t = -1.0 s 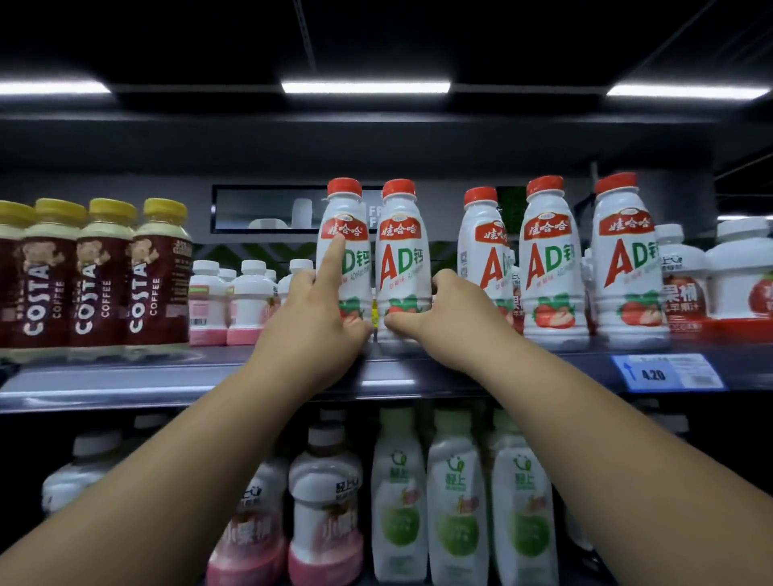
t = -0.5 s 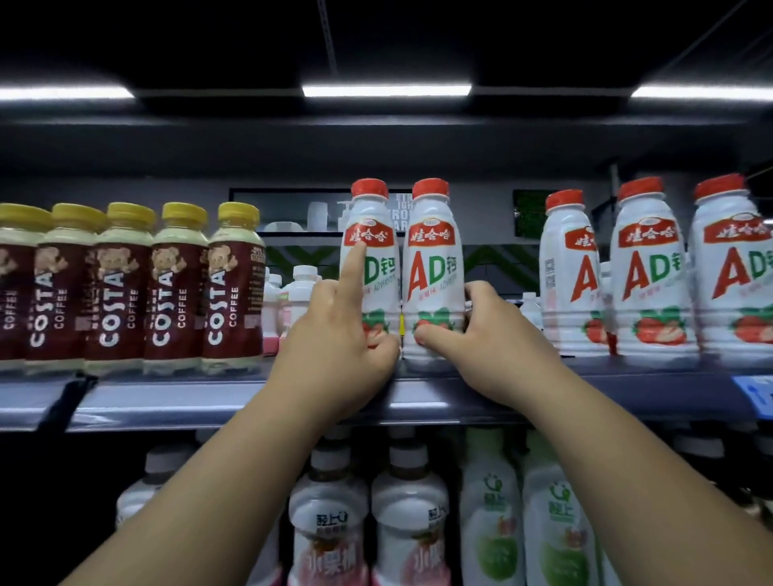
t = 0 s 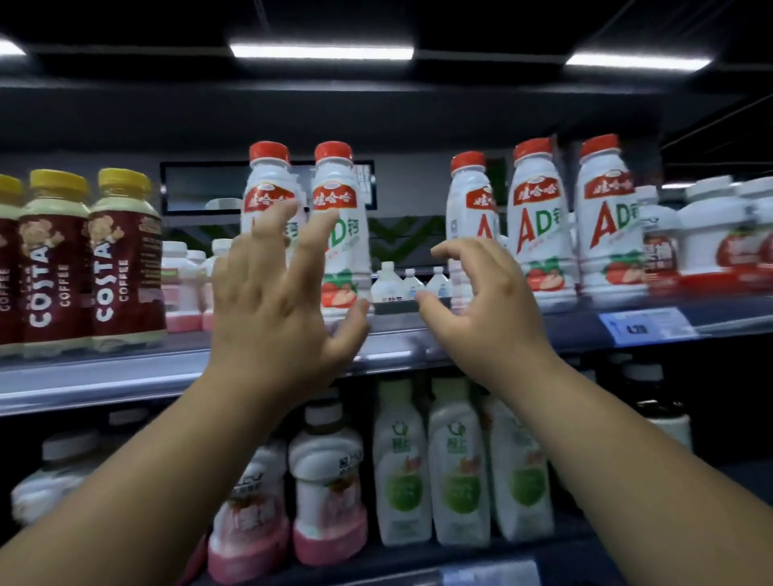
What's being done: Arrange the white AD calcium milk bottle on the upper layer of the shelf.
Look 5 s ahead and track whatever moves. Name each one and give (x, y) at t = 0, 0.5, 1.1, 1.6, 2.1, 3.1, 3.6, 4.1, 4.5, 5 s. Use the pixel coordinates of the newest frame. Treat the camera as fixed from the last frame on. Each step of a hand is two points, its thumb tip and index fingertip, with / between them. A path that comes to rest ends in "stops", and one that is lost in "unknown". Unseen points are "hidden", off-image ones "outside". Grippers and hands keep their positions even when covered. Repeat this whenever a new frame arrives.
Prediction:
white AD calcium milk bottle with red cap: (473, 236) (477, 232) (439, 231) (436, 232) (424, 230) (406, 233) (406, 232) (411, 231) (408, 231) (406, 226)
white AD calcium milk bottle with red cap: (540, 226) (540, 224) (501, 228) (497, 228) (482, 227) (460, 228) (474, 229) (476, 228) (472, 228) (468, 226)
left hand: (362, 297)/(323, 215) (513, 283)/(462, 210) (472, 285)/(422, 214) (470, 284)/(412, 202) (451, 275)/(417, 202) (422, 291)/(378, 256) (421, 283)/(371, 263) (433, 285)/(387, 270) (442, 268)/(366, 249) (438, 262)/(361, 255)
right hand: (426, 287)/(435, 256) (524, 268)/(572, 207) (489, 272)/(539, 217) (483, 277)/(520, 238) (463, 275)/(504, 242) (455, 285)/(481, 234) (464, 282)/(501, 233) (467, 280)/(508, 225) (463, 279)/(500, 232) (459, 279)/(502, 215)

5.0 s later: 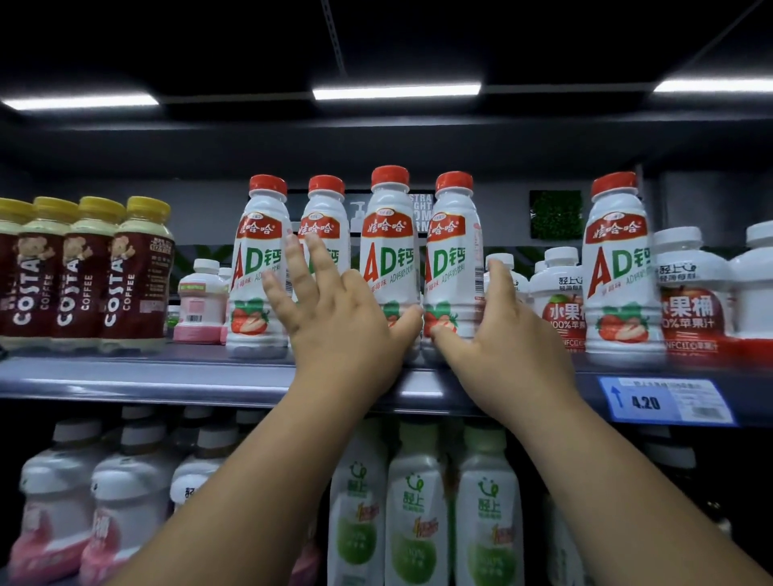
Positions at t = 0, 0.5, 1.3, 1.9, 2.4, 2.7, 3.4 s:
white AD calcium milk bottle with red cap: (622, 266) (622, 266) (622, 266) (621, 266) (570, 267) (506, 264) (505, 264)
left hand: (418, 298)/(347, 284) (419, 311)/(343, 288) (409, 313)/(346, 283) (488, 345)/(476, 277) (489, 338)/(467, 265) (488, 334)/(464, 258) (476, 329)/(450, 250)
right hand: (437, 318)/(494, 253) (424, 319)/(489, 255) (424, 321)/(478, 254) (582, 331)/(629, 270) (549, 322)/(603, 254) (481, 322)/(550, 246) (486, 322)/(545, 258)

